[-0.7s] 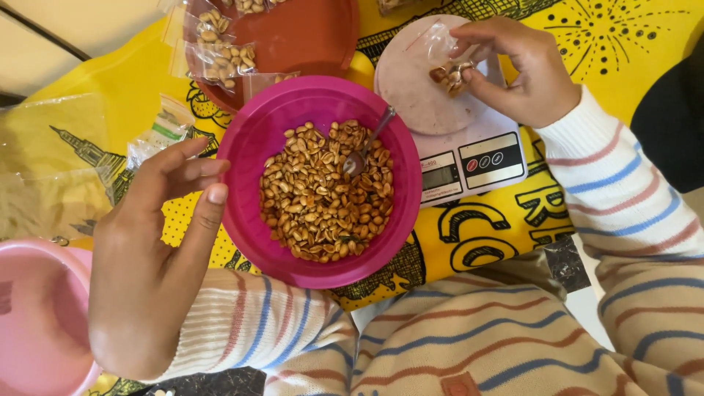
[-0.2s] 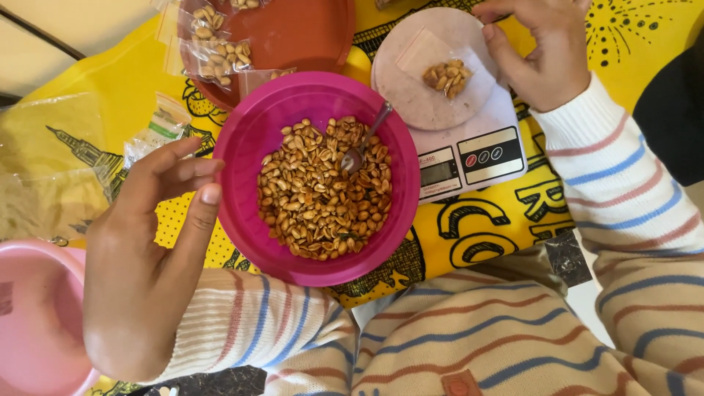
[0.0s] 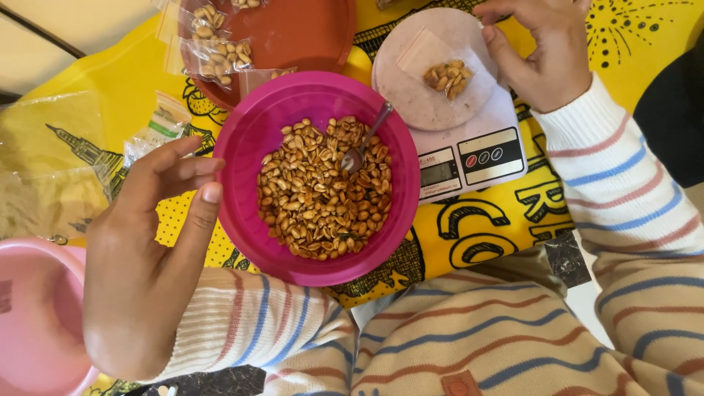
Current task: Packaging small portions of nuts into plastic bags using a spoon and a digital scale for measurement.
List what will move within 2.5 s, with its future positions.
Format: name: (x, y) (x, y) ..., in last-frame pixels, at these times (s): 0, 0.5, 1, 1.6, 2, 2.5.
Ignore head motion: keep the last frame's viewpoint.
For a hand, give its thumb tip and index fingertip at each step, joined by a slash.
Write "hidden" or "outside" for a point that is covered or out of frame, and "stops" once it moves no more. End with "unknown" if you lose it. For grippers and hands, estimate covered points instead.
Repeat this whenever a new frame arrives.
right hand: (488, 20)/(478, 13) (480, 29)/(475, 20) (477, 34)/(473, 24) (471, 40)/(472, 27) (471, 41)/(470, 28) (452, 64)/(461, 34)

